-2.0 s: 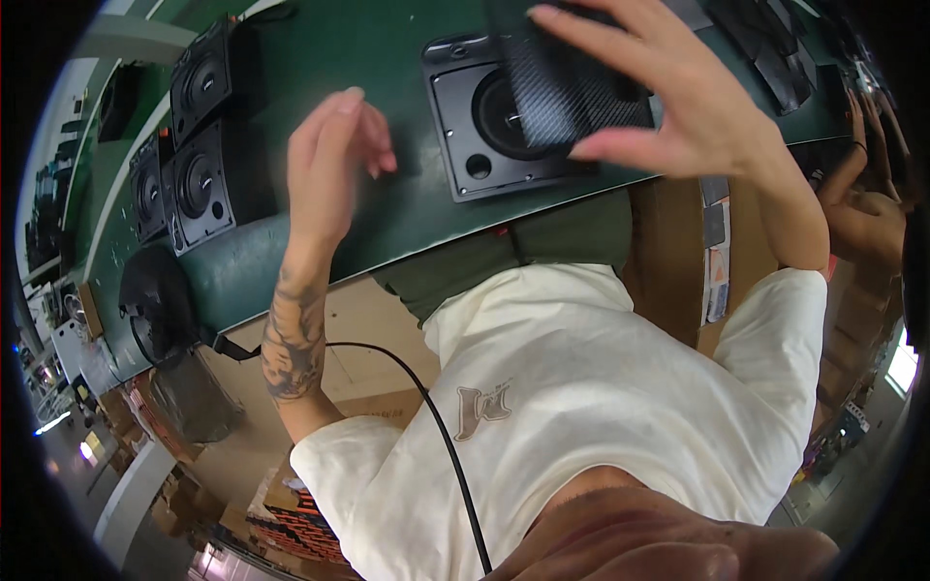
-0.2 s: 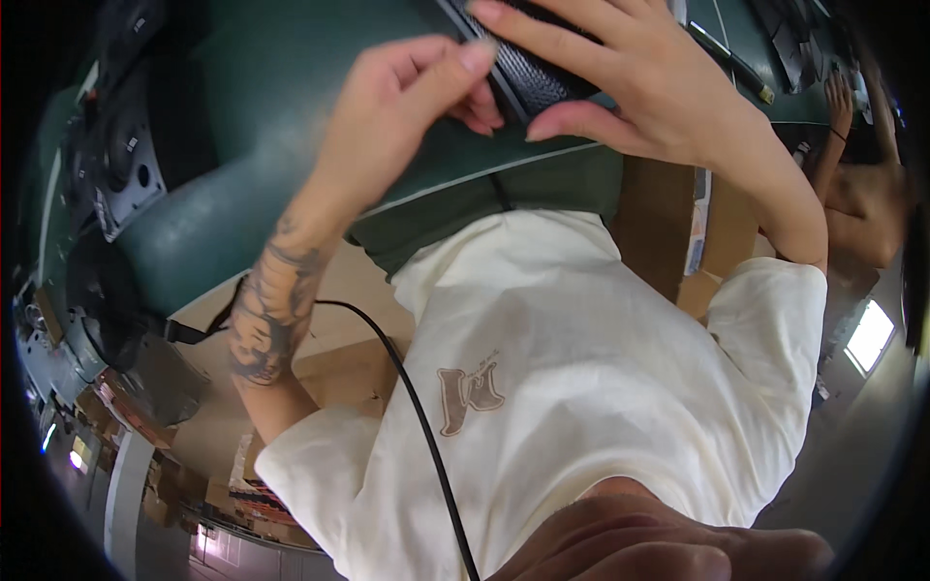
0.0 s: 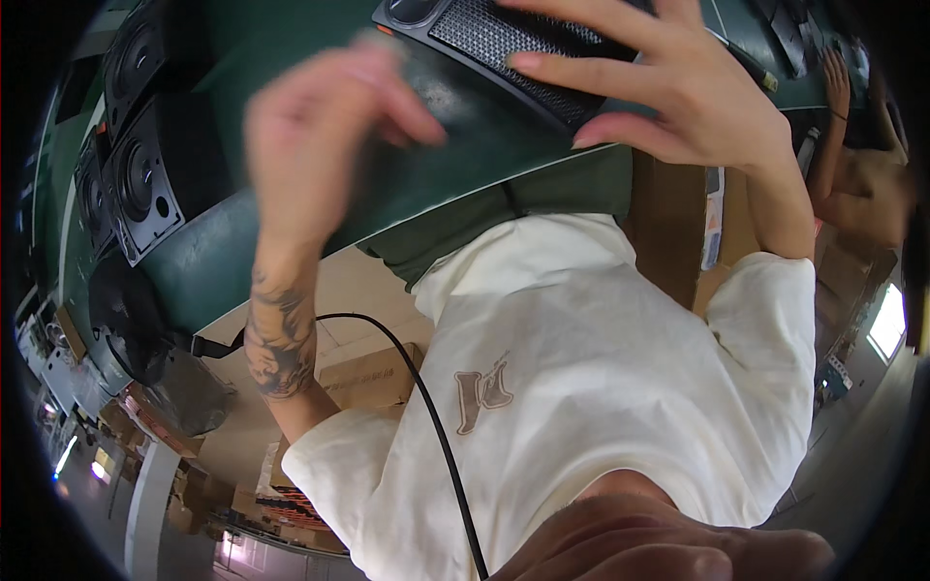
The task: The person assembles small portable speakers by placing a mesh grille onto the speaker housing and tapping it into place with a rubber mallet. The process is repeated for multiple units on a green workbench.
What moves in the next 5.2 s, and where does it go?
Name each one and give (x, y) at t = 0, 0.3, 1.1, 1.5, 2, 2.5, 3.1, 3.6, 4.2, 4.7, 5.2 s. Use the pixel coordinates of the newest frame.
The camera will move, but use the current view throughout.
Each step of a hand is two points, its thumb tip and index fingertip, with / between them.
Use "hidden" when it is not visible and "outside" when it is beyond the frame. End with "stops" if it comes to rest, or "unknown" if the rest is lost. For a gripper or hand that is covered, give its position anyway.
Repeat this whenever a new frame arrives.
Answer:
black portable speaker with strap: (494, 41) (526, 47) outside outside (492, 9) outside outside outside outside outside outside
black mesh grille: (523, 46) (540, 50) (461, 17) (496, 16) (508, 18) (503, 9) (511, 6) (496, 10) outside outside outside
yellow-tipped rubber mallet: (734, 55) (734, 55) (734, 55) (734, 55) (734, 55) (734, 55) (734, 55) (734, 55) (734, 55) (707, 36) outside
left hand: (363, 69)/(402, 88) outside (420, 63)/outside (429, 9)/outside outside outside outside outside outside outside (446, 15)/outside
right hand: (582, 139)/(530, 32) (629, 92)/(685, 4) (556, 65)/outside outside outside outside outside (551, 1)/outside outside (698, 29)/outside outside

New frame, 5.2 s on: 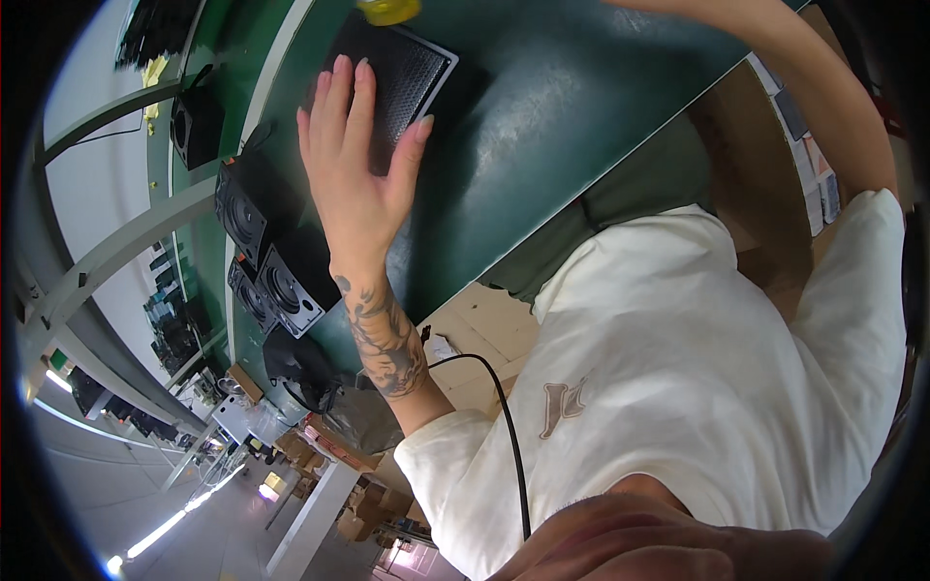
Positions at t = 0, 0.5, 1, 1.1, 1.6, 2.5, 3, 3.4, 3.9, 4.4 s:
black portable speaker with strap: (389, 90) (398, 86) (389, 106) (388, 115) (410, 91) (411, 118) (415, 127) (402, 131) (407, 124) (419, 131)
black mesh grille: (398, 80) (403, 77) (397, 94) (397, 99) (418, 66) (417, 122) (420, 128) (404, 130) (408, 123) (421, 129)
yellow-tipped rubber mallet: (395, 9) (377, 27) (574, 7) (594, 9) outside stops
left hand: (422, 120)/(373, 62) (419, 115)/(376, 60) (390, 126)/(344, 74) (342, 129)/(302, 84) outside/(376, 0) (342, 148)/(276, 126) (370, 156)/(271, 140) (349, 158)/(274, 121) (355, 160)/(283, 120) (348, 156)/(286, 114)
right hand: outside outside (577, 5)/outside (623, 5)/outside (547, 148)/(525, 58) (432, 76)/outside (412, 102)/outside (414, 83)/outside (442, 62)/outside (453, 48)/outside

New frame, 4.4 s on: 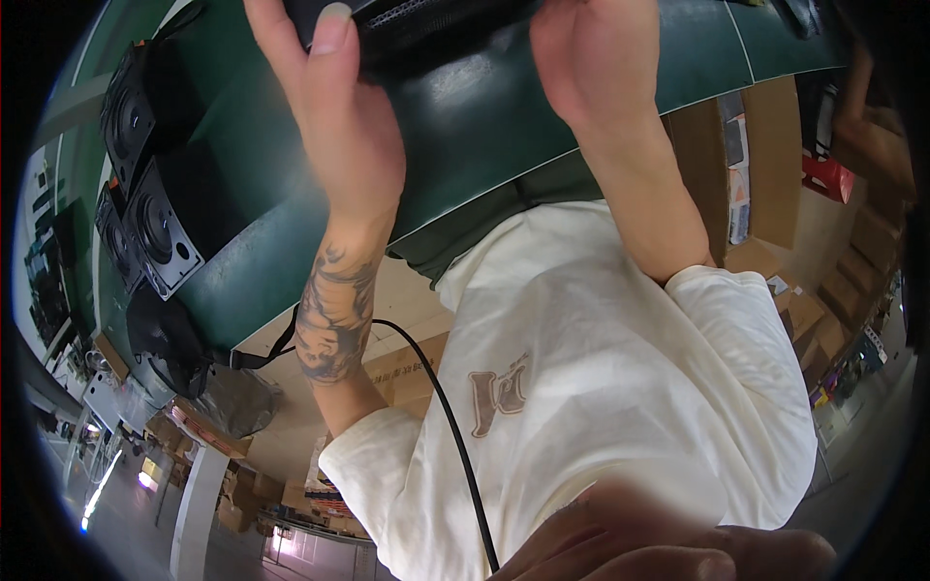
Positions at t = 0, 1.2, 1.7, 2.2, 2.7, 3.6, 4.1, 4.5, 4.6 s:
black portable speaker with strap: (429, 26) (423, 11) (431, 17) (424, 6) outside outside outside (412, 5) (415, 5)
black mesh grille: (429, 26) (423, 6) (430, 7) outside outside outside outside (406, 4) (409, 3)
left hand: (333, 19)/outside outside outside outside outside outside outside outside outside

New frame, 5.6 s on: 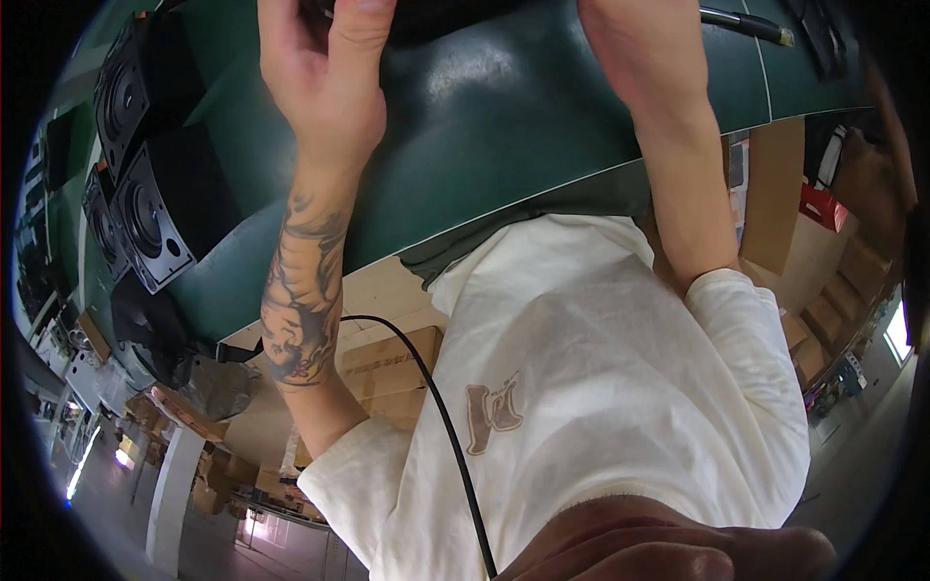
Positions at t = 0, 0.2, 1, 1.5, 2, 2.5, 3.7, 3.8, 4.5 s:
black portable speaker with strap: (443, 15) (445, 9) (449, 0) outside outside outside outside outside outside
yellow-tipped rubber mallet: (719, 19) (719, 19) (719, 19) (692, 11) hidden hidden hidden hidden hidden

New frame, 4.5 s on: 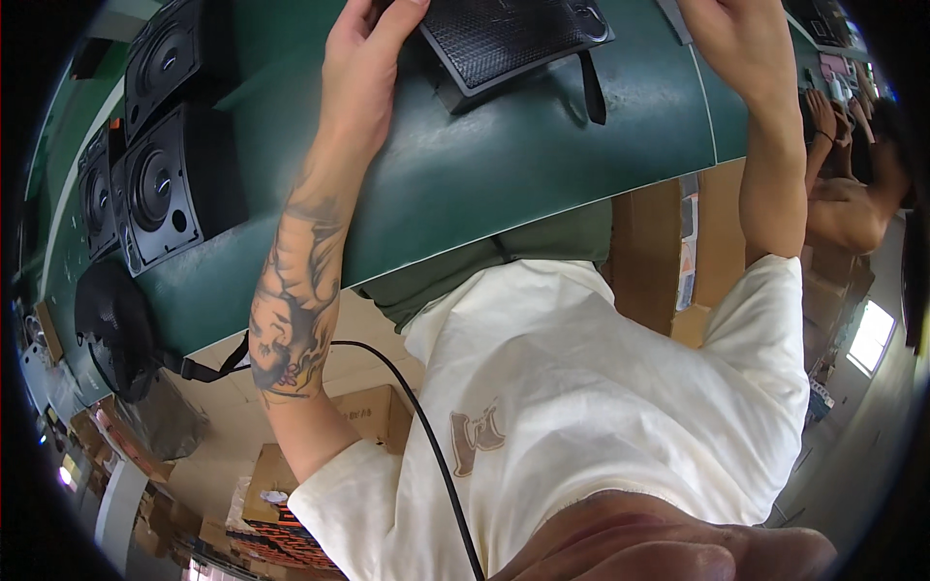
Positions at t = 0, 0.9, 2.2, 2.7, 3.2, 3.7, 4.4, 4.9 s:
black portable speaker with strap: (501, 36) (473, 37) outside hidden hidden hidden hidden hidden
black mesh grille: (497, 29) (465, 29) hidden hidden hidden hidden hidden hidden
black portable speaker with strap: (177, 61) (177, 61) (177, 61) (177, 61) outside (521, 117) stops
black mesh grille: (674, 20) (674, 20) (674, 20) (674, 20) (674, 20) (682, 16) outside (507, 74)
left hand: outside (388, 0)/outside unknown
right hand: outside (658, 8)/outside (638, 147)/(636, 128) (647, 144)/(639, 124) (654, 131)/(642, 118) (667, 29)/(680, 30) outside (587, 178)/outside

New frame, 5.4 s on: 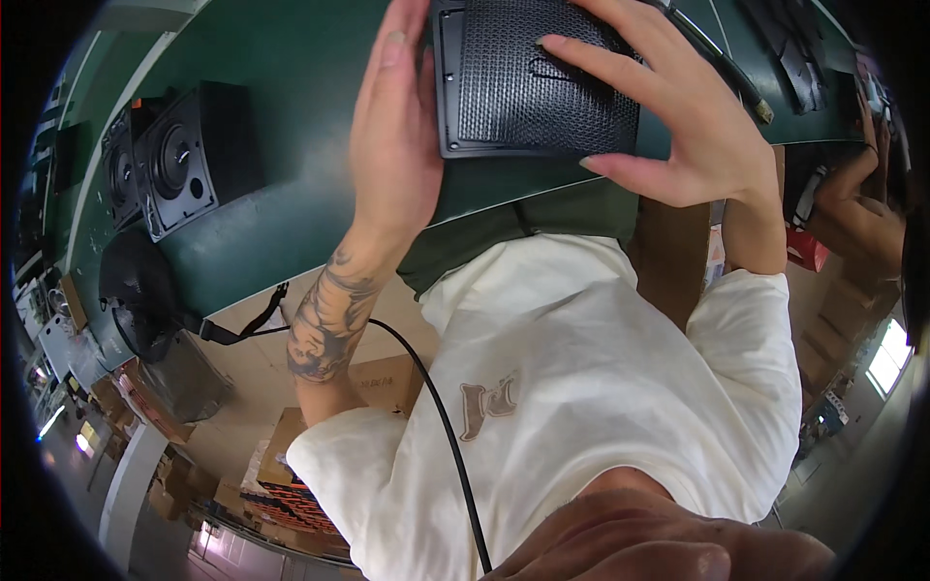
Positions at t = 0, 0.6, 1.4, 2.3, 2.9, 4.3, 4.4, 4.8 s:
black portable speaker with strap: (530, 80) (539, 88) (538, 103) (531, 104) (544, 78) (472, 55) (470, 53) (515, 13)
black mesh grille: (549, 73) (546, 81) (551, 95) (537, 103) (547, 74) (485, 72) (483, 70) (531, 31)
left hand: (383, 45)/outside (458, 65)/(447, 11) (467, 59)/(417, 9) (469, 75)/(413, 12) (417, 58)/(409, 16) (439, 108)/(375, 52) (443, 107)/(381, 52) (466, 34)/outside
right hand: (608, 162)/(563, 39) (606, 137)/(539, 51) (622, 140)/(548, 64) (565, 153)/(486, 43) (664, 94)/outside (541, 145)/outside (543, 137)/outside (571, 69)/outside

